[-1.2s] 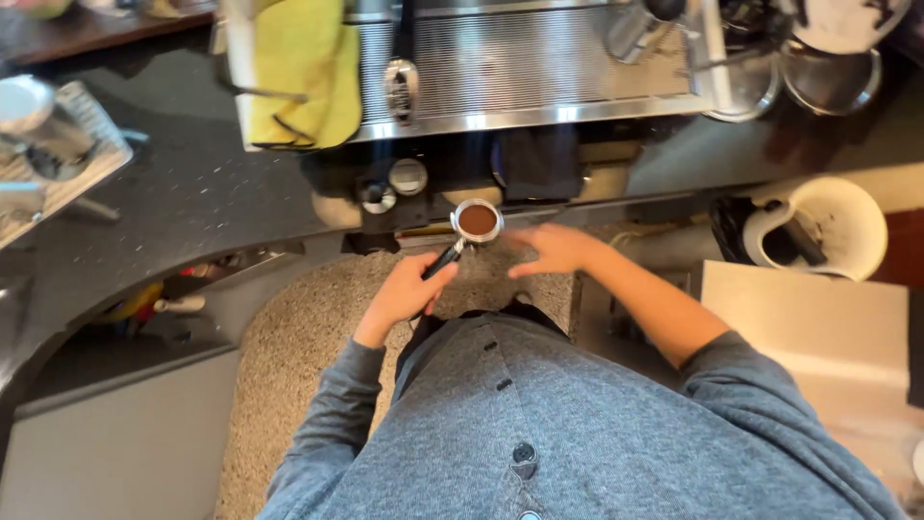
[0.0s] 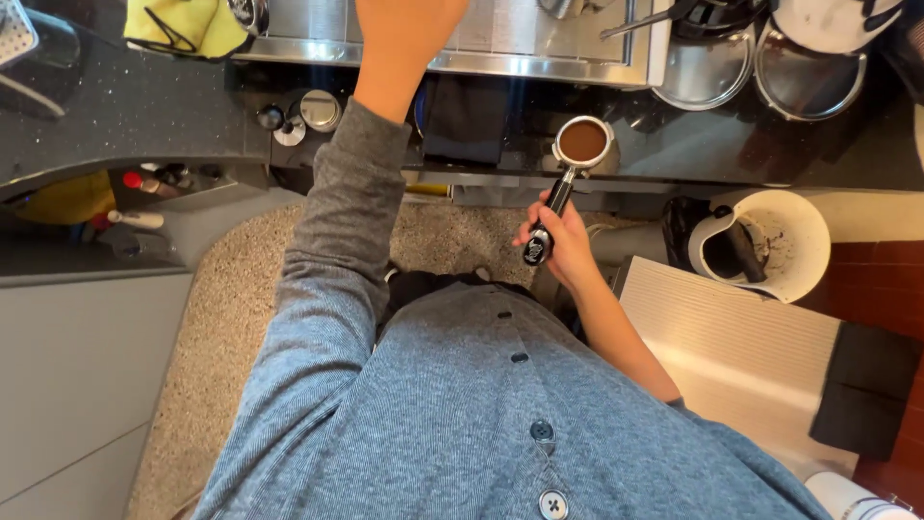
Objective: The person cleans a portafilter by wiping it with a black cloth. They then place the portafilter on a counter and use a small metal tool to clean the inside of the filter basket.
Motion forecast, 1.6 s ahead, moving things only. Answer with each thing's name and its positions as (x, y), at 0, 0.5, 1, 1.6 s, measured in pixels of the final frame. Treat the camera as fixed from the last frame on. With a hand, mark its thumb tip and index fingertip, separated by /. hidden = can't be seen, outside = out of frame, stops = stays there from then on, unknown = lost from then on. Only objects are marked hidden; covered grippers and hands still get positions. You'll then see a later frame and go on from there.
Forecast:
portafilter with black handle and coffee grounds: (567, 179) (547, 161) (514, 67) outside
right hand: (544, 207)/(541, 199) (526, 192)/(527, 184) (489, 108)/(489, 101) outside

